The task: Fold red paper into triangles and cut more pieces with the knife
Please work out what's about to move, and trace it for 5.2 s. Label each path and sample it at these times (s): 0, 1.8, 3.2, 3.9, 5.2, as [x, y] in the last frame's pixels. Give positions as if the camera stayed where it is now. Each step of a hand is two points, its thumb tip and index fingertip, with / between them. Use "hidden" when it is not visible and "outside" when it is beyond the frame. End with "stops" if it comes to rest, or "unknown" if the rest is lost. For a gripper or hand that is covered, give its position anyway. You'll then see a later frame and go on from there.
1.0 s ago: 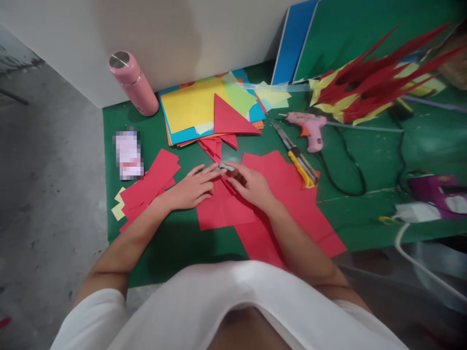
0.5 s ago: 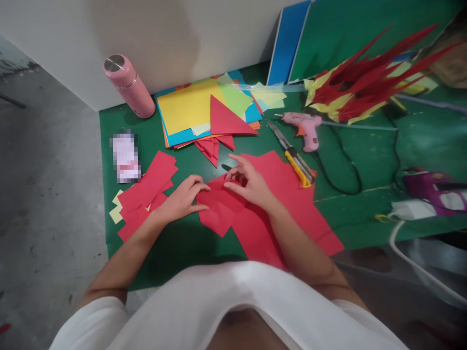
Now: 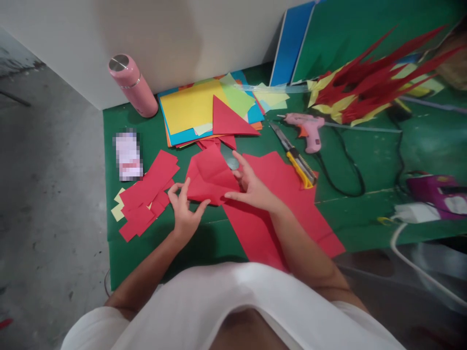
creased red paper sheet: [212, 176] [210, 178] [213, 186] stops
left hand: [209, 199]/[190, 179] [222, 206]/[228, 190] [220, 200]/[216, 184] [219, 200]/[213, 171] [218, 201]/[213, 172]

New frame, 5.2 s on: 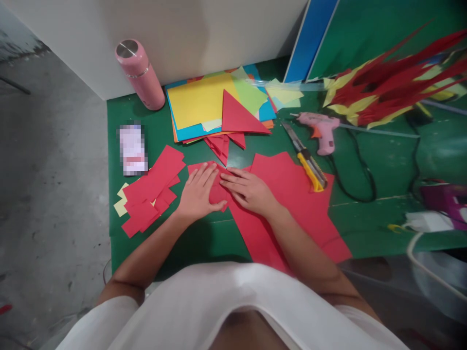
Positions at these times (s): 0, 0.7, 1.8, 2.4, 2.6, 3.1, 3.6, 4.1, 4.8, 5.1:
right hand: [231, 188]/[216, 183] [231, 187]/[216, 183] [230, 188]/[218, 184] [230, 188]/[217, 185] [231, 189]/[217, 185] [231, 188]/[217, 185] [230, 188]/[217, 185] [228, 188]/[215, 186] [228, 178]/[219, 176] [244, 185]/[237, 188]

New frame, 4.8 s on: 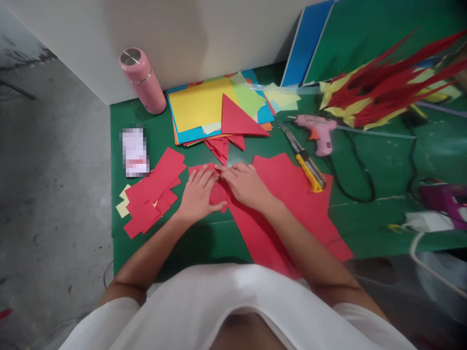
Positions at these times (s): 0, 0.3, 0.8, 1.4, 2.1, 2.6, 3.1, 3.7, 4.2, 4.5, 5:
left hand: [225, 201]/[220, 176] [224, 201]/[221, 177] [225, 203]/[220, 180] [229, 210]/[219, 188] [228, 210]/[223, 177] stops
right hand: [228, 179]/[219, 178] [244, 187]/[237, 189] [255, 187]/[246, 187] [231, 183]/[230, 177] [241, 175]/[233, 177] [241, 179]/[232, 181] stops

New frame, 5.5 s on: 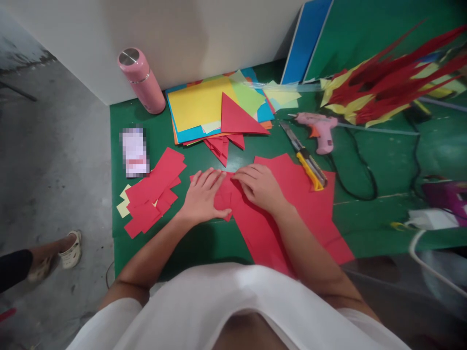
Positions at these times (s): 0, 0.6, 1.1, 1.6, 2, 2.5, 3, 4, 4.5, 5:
left hand: [230, 210]/[226, 173] [230, 211]/[229, 177] [230, 210]/[226, 179] [230, 210]/[229, 177] [231, 211]/[223, 178] [231, 210]/[223, 178] [232, 211]/[220, 182] [231, 211]/[221, 175] [231, 210]/[222, 172] [231, 210]/[222, 176]
right hand: [240, 179]/[230, 178] [247, 178]/[235, 174] [237, 176]/[220, 171] [251, 176]/[240, 172] [233, 178]/[230, 172] [227, 189]/[224, 182] [224, 185]/[219, 174] [230, 177]/[223, 172] [231, 177]/[224, 172] [229, 191]/[219, 186]

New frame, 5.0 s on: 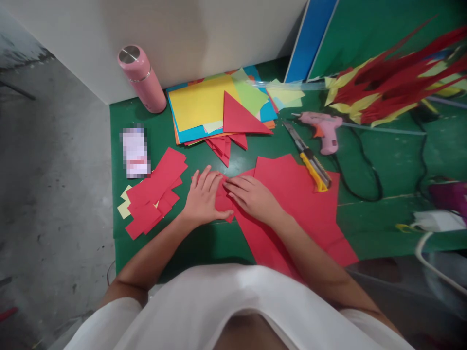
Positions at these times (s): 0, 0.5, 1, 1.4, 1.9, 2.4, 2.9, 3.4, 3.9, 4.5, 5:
left hand: [233, 211]/[223, 176] [233, 210]/[221, 187] [232, 211]/[221, 186] [232, 207]/[222, 186] [208, 184]/[198, 170] [206, 185]/[210, 183] [213, 186]/[216, 186] [208, 186]/[207, 185] [210, 192]/[216, 190] [221, 196]/[220, 188] [213, 202]/[222, 191]
right hand: [231, 192]/[220, 186] [229, 182]/[214, 172] [246, 191]/[232, 183] [238, 191]/[230, 188] [227, 187]/[220, 177] [228, 187]/[219, 177] [229, 187]/[220, 177] [227, 189]/[216, 181] stops

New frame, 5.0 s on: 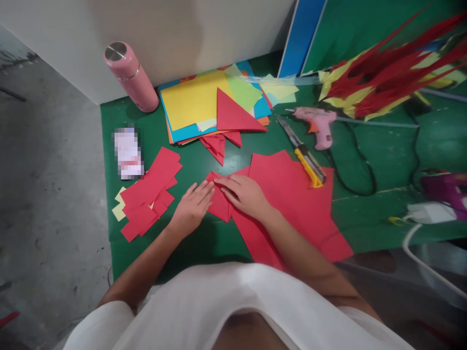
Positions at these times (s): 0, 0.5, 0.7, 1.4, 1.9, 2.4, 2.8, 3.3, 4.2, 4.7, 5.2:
left hand: [209, 201]/[218, 190] [210, 201]/[219, 191] [210, 200]/[218, 191] [210, 199]/[215, 191] [210, 199]/[216, 191] [210, 199]/[216, 191] [210, 199]/[216, 192] [207, 202]/[205, 194] [211, 199]/[208, 188] [210, 200]/[210, 186] [204, 202]/[201, 193]
right hand: [223, 187]/[215, 181] [223, 188]/[214, 181] [223, 188]/[214, 181] [223, 186]/[209, 177] [225, 184]/[211, 171] [224, 185]/[210, 177] [224, 183]/[211, 172] [213, 188]/[210, 172] [214, 188]/[209, 173] [215, 187]/[208, 175] [212, 192]/[208, 172]

